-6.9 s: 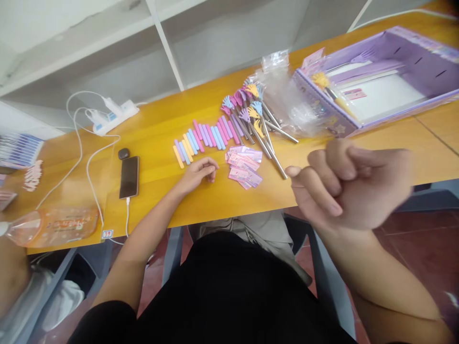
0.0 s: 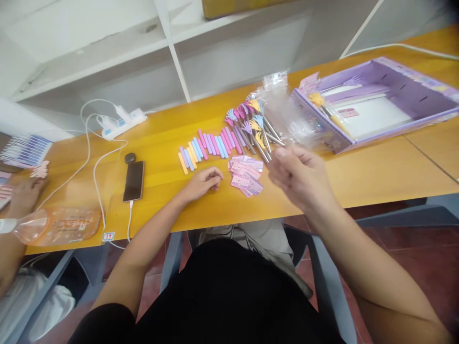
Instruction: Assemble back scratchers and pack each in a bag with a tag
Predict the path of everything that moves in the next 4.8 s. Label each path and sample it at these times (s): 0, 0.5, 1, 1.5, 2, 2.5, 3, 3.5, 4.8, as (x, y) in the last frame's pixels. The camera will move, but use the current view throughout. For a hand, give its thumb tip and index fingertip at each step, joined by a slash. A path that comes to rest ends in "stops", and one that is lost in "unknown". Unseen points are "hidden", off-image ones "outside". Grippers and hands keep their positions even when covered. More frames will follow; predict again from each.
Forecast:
yellow handle sleeve: (183, 162) (183, 162) (183, 165) (175, 160) (192, 156) (199, 159) (202, 161) (203, 162) (208, 165)
yellow telescopic back scratcher: (273, 138) (273, 138) (273, 138) (275, 137) (294, 115) (300, 101) (307, 86) (321, 72) (239, 145)
blue telescopic back scratcher: (265, 138) (265, 138) (265, 138) (265, 138) (271, 125) (285, 124) (289, 117) (275, 143) (275, 143)
left hand: (221, 179)/(221, 180) (215, 174)/(215, 176) (180, 160)/(176, 156) (178, 166)/(177, 165) (191, 163)/(193, 157) (196, 165)/(199, 160) (199, 166)/(203, 162) (201, 165)/(204, 162) (206, 166)/(210, 165)
right hand: (274, 150)/(275, 161) (292, 104)/(283, 102) (277, 122)/(271, 126) (271, 138)/(272, 137) (281, 120)/(286, 120) (303, 111)/(302, 110) (306, 101)/(306, 92) (316, 90)/(306, 92) (242, 137)/(240, 148)

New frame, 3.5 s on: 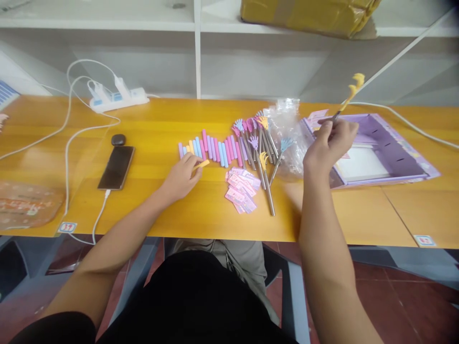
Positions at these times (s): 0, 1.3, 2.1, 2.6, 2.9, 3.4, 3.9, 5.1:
yellow handle sleeve: (202, 164) (207, 169) (211, 175) (212, 179) (211, 174) hidden hidden hidden
yellow telescopic back scratcher: (341, 108) (250, 158) (242, 166) (238, 172) (238, 167) (228, 180) (249, 197) (219, 194)
left hand: (200, 167)/(203, 164) (205, 170)/(209, 170) (209, 176)/(213, 178) (212, 179)/(215, 181) (211, 175)/(213, 175) (211, 181)/(203, 179) (144, 188)/(128, 190) (193, 192)/(195, 193)
right hand: (330, 124)/(319, 123) (254, 151)/(247, 161) (234, 165)/(220, 167) (225, 172)/(209, 175) (231, 172)/(221, 162) (250, 174)/(240, 171) (368, 196)/(345, 188) (238, 190)/(230, 178)

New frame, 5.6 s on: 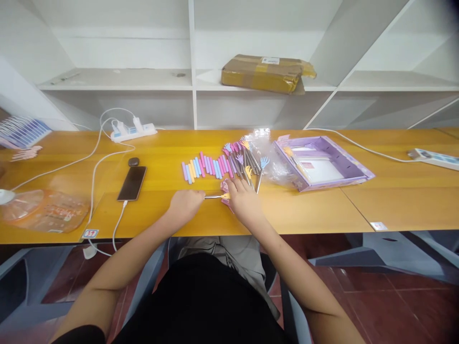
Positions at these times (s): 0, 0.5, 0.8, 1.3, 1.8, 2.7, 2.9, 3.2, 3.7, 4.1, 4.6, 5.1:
yellow telescopic back scratcher: (216, 197) (221, 201) (226, 197) (233, 196) (231, 196) (216, 206) (223, 201) (236, 201) (241, 201) (234, 196) (221, 181) (213, 166)
left hand: (196, 198)/(196, 201) (191, 199)/(192, 202) (141, 189)/(141, 194) (142, 191)/(141, 197) (182, 198)/(182, 201) (197, 201)/(196, 206) (173, 195)/(174, 202) (143, 196)/(142, 203) (146, 197)/(145, 204) (174, 200)/(174, 203) (207, 190)/(202, 193) (212, 179)/(210, 185)
right hand: (226, 196)/(222, 183) (235, 198)/(235, 194) (298, 190)/(294, 187) (312, 194)/(306, 190) (268, 187)/(262, 183) (226, 198)/(226, 204) (264, 193)/(258, 197) (322, 195)/(313, 196) (329, 197)/(323, 198) (289, 197)/(277, 190) (232, 179)/(223, 166) (272, 162)/(279, 159)

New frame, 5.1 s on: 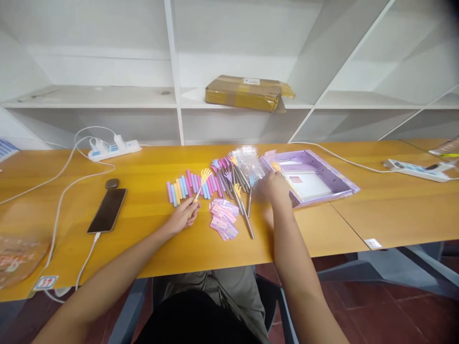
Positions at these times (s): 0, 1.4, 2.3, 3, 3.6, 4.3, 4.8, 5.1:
yellow telescopic back scratcher: (200, 188) (210, 193) (213, 188) (207, 202) (209, 202) (205, 203) (186, 192) (184, 195)
long clear plastic bag: hidden (207, 220) (161, 180) (142, 192) (147, 189) (154, 182) (147, 187) (150, 185)
left hand: (200, 203)/(198, 209) (198, 204)/(207, 211) (188, 193)/(185, 193) (185, 191)/(183, 193) (185, 190)/(184, 193) (194, 197)/(192, 197) (171, 181)/(171, 186) (181, 186)/(180, 191)
right hand: (262, 179)/(269, 176) (206, 193)/(207, 198) (214, 192)/(210, 196) (208, 204)/(207, 203) (210, 204)/(209, 202) (204, 206)/(206, 196) (217, 201)/(210, 197) (214, 211)/(209, 198)

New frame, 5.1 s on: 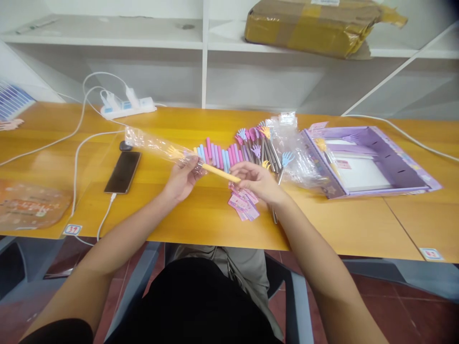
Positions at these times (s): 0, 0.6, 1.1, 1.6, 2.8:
yellow handle sleeve: (221, 174) (205, 172) (202, 168) (204, 170) (216, 179)
yellow telescopic back scratcher: (201, 164) (188, 159) (188, 155) (190, 154) (204, 160)
long clear plastic bag: (162, 148) (185, 156) (187, 153) (187, 151) (200, 157)
left hand: (198, 154)/(196, 160) (217, 173)/(216, 177) (214, 169)/(212, 177) (217, 173)/(215, 177) (228, 191)/(224, 189)
right hand: (237, 188)/(231, 172) (218, 190)/(220, 171) (223, 186)/(227, 181) (220, 194)/(222, 189) (223, 186)/(233, 191)

